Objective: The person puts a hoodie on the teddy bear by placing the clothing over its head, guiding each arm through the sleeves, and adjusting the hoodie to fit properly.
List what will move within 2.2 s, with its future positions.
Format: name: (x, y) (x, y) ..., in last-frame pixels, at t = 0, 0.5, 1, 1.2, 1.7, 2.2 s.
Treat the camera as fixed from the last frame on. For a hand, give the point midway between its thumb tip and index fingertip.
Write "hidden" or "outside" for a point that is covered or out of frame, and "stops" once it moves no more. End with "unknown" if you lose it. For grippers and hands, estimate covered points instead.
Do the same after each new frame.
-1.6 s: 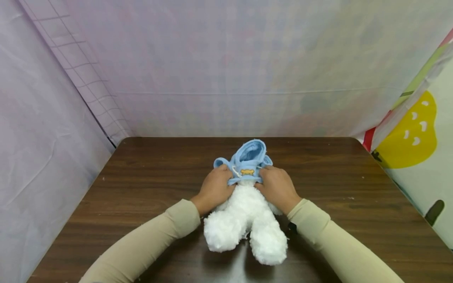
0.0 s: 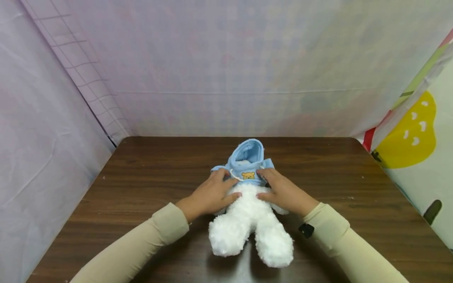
right hand: (262, 183) (262, 187) (262, 191) (262, 189) (279, 176) (270, 191)

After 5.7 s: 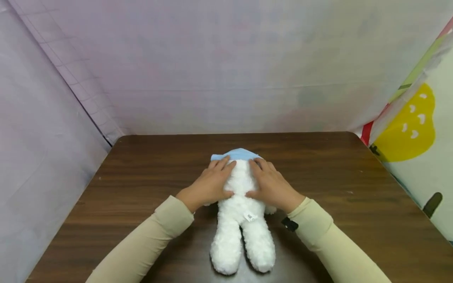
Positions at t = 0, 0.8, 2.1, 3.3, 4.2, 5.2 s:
light blue toy hoodie: (239, 155) (238, 154) (238, 157) (237, 166) (239, 171) (240, 164)
left hand: (242, 175) (241, 173) (235, 175) (235, 184) (232, 188) (236, 183)
right hand: (253, 175) (251, 171) (249, 176) (251, 184) (256, 188) (256, 182)

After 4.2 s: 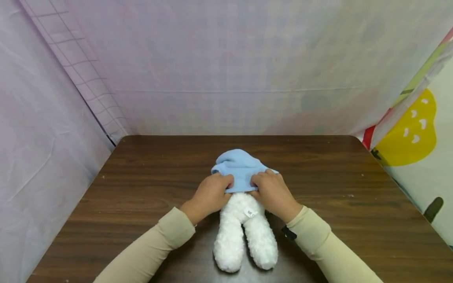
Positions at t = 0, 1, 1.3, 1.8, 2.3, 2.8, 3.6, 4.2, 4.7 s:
left hand: (234, 189) (238, 184) (236, 187) (237, 187) (233, 185) (238, 196) (242, 182) (239, 187) (238, 191)
right hand: (258, 190) (257, 184) (255, 188) (256, 190) (263, 186) (264, 195) (254, 181) (256, 186) (258, 191)

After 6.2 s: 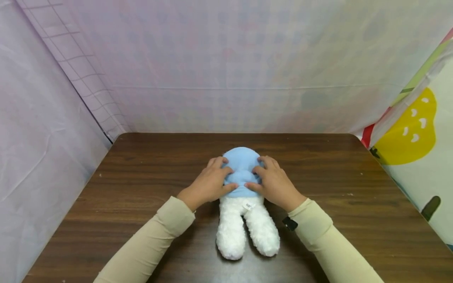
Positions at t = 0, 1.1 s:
left hand: (242, 178) (240, 167)
right hand: (255, 179) (256, 163)

